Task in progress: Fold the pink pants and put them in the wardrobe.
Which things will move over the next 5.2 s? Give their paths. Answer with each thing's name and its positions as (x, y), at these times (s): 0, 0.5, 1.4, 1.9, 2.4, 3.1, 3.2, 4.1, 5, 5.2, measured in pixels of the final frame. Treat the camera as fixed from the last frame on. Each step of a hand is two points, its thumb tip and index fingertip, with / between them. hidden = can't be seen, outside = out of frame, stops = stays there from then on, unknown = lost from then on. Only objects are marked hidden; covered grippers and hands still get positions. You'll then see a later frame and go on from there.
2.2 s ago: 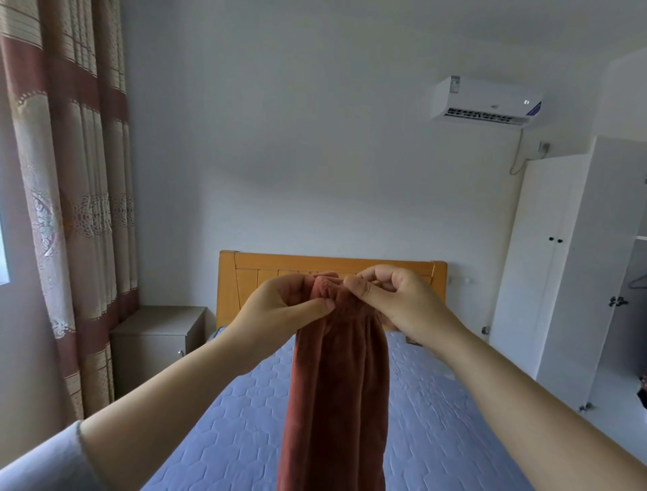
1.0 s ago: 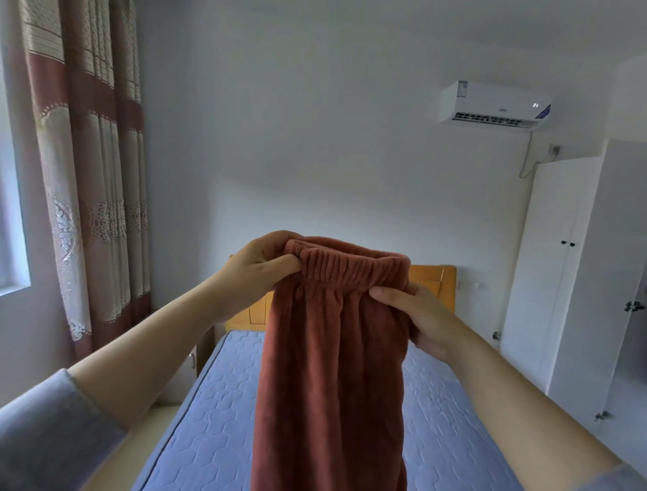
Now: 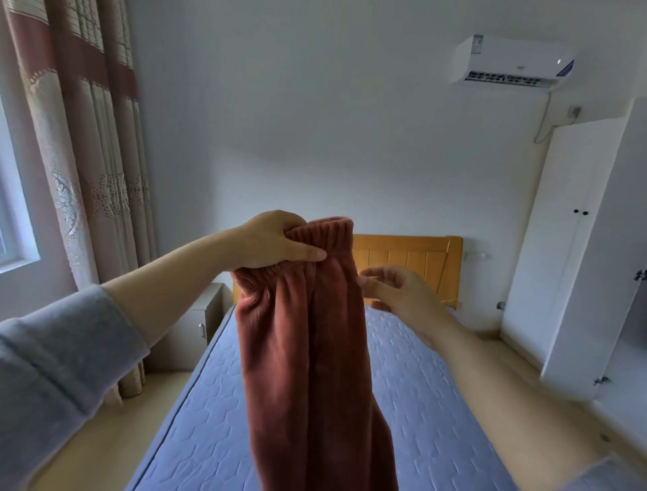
pink fleece pants: (311, 385) (306, 366) (378, 387) (459, 443) outside outside outside outside outside outside
left hand: (324, 255)/(308, 251) (304, 209)/(294, 201) (315, 246)/(299, 250) (379, 317)/(362, 327) outside outside outside outside outside outside
right hand: (358, 279)/(357, 275) (372, 349)/(369, 353) (449, 357)/(447, 357) (532, 399)/(526, 403) (329, 480)/(330, 486) outside outside outside outside outside

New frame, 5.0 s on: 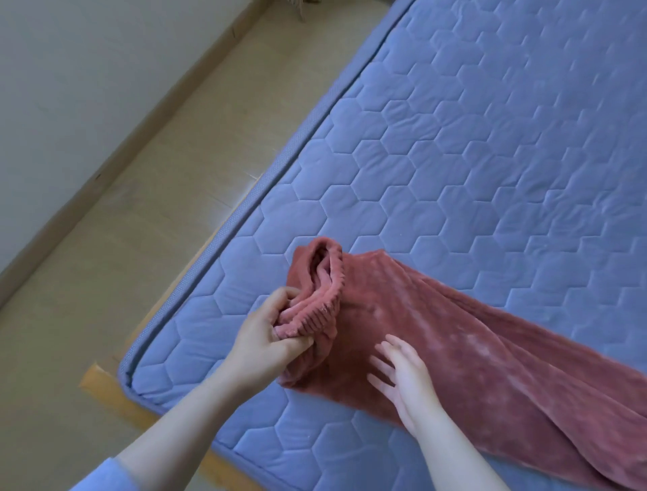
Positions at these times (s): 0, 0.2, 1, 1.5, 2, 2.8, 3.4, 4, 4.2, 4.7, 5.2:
pink fleece pants: (445, 359) (493, 379) (519, 393) (541, 391) (550, 389) (553, 385) (592, 407) (605, 417) (605, 419) outside (595, 407)
left hand: (307, 343)/(311, 310) (357, 363)/(361, 327) (509, 371)/(521, 378) (558, 346)/(556, 345) (547, 334)/(536, 329) (553, 311)/(539, 310) (646, 364)/(643, 357) (635, 424)/(629, 415) outside outside outside/(635, 355)
right hand: (383, 345)/(382, 334) (422, 365)/(420, 353) (567, 420)/(558, 406) outside outside outside outside outside outside/(642, 490) outside outside

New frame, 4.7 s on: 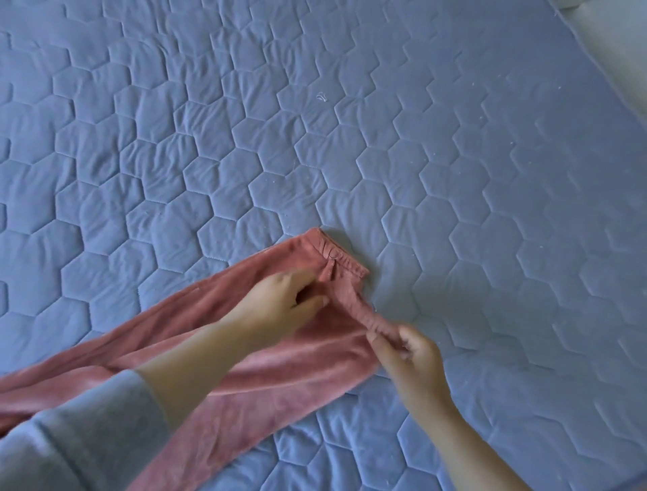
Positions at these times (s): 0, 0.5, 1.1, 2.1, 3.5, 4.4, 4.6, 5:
pink fleece pants: (217, 385) (222, 360) (223, 360) (192, 368) (66, 427) (56, 442) (61, 434) (96, 420)
left hand: (323, 298)/(303, 302) (296, 236)/(290, 239) (270, 273)/(248, 278) (223, 277)/(199, 290) (5, 356)/(6, 351) outside outside outside
right hand: (369, 335)/(386, 356) (344, 272)/(350, 265) (327, 271)/(351, 251) (324, 242)/(343, 246) (142, 318)/(141, 296) outside/(7, 466) (47, 452)/(76, 420) (80, 427)/(112, 410)

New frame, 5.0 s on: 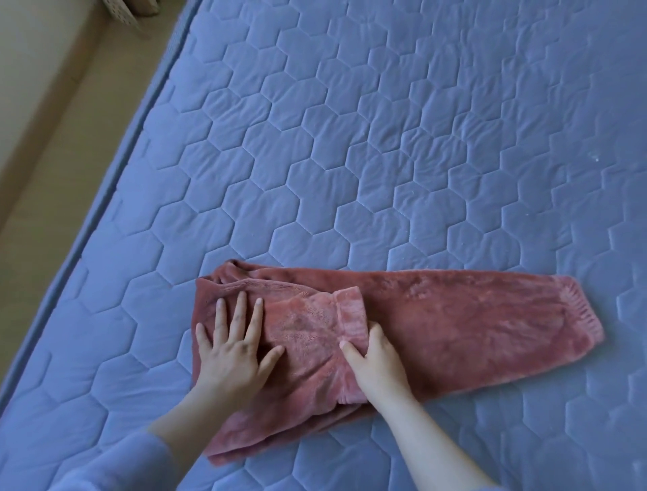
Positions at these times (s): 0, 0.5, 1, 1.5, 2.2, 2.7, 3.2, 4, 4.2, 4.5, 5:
pink fleece pants: (379, 344) (388, 342) (473, 337) (495, 340) (530, 351) (355, 432) (254, 400) (285, 361) (284, 360) (292, 357) (291, 357)
left hand: (280, 343)/(254, 295) (445, 304)/(429, 260) (572, 289)/(550, 267) (561, 291)/(541, 279) (591, 302)/(593, 281) (381, 306)/(422, 291) (198, 330)/(219, 316) (216, 346)/(221, 362) (213, 353)/(214, 364) (217, 356)/(206, 365) (222, 368)/(213, 367)
right hand: (342, 339)/(357, 338) (520, 356)/(522, 346) (591, 346)/(596, 347) (572, 323)/(573, 329) (637, 353)/outside (465, 401)/(488, 358) (217, 422)/(233, 373) (290, 387)/(275, 381) (313, 395)/(313, 383) (314, 406)/(327, 416) (340, 362)/(388, 342)

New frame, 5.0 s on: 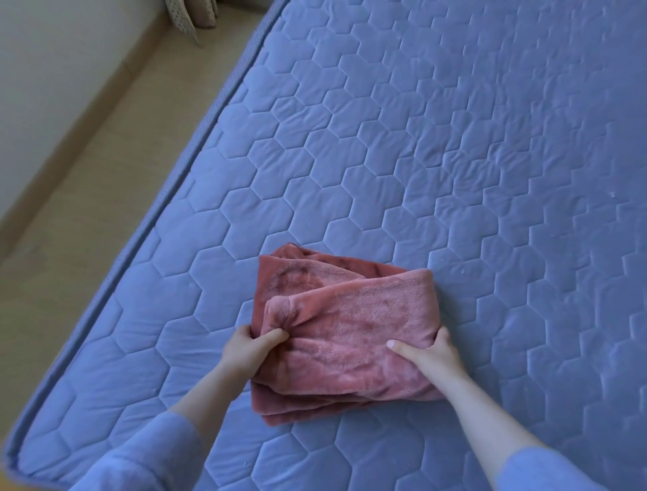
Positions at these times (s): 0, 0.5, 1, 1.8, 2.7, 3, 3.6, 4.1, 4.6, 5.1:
pink fleece pants: (346, 332) (396, 331) hidden hidden hidden hidden hidden hidden hidden hidden
left hand: (289, 332)/(271, 336) (300, 303)/(285, 285) unknown
right hand: (387, 343)/(427, 333) (472, 322)/(500, 318) unknown

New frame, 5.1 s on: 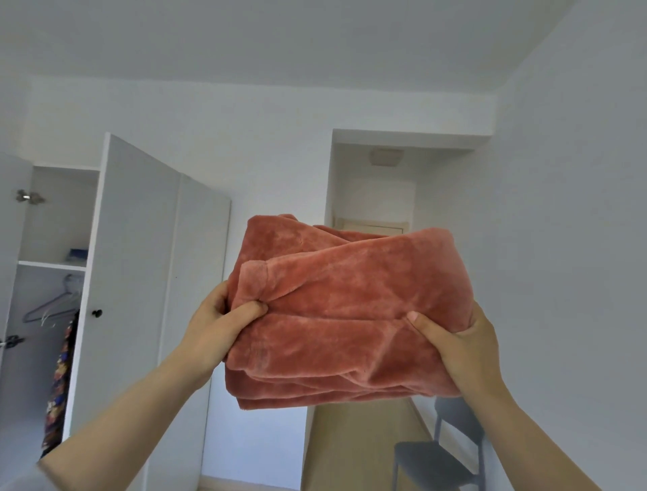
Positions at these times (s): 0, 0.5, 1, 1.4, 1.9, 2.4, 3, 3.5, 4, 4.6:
pink fleece pants: (347, 312) (321, 294) (285, 284) (230, 279) (142, 284) (59, 285) outside outside outside (60, 254)
left hand: (264, 303)/(257, 277) (273, 290)/(264, 275) (250, 284)/(238, 271) (194, 281)/(181, 269) (102, 289)/(83, 282) (21, 291)/outside outside outside outside (24, 251)/(27, 245)
right hand: (407, 315)/(434, 295) (356, 294)/(373, 279) (311, 282)/(323, 272) (256, 276)/(268, 268) (170, 278)/(180, 268) (89, 279)/(98, 266) outside outside outside/(7, 246) (86, 252)/(98, 246)

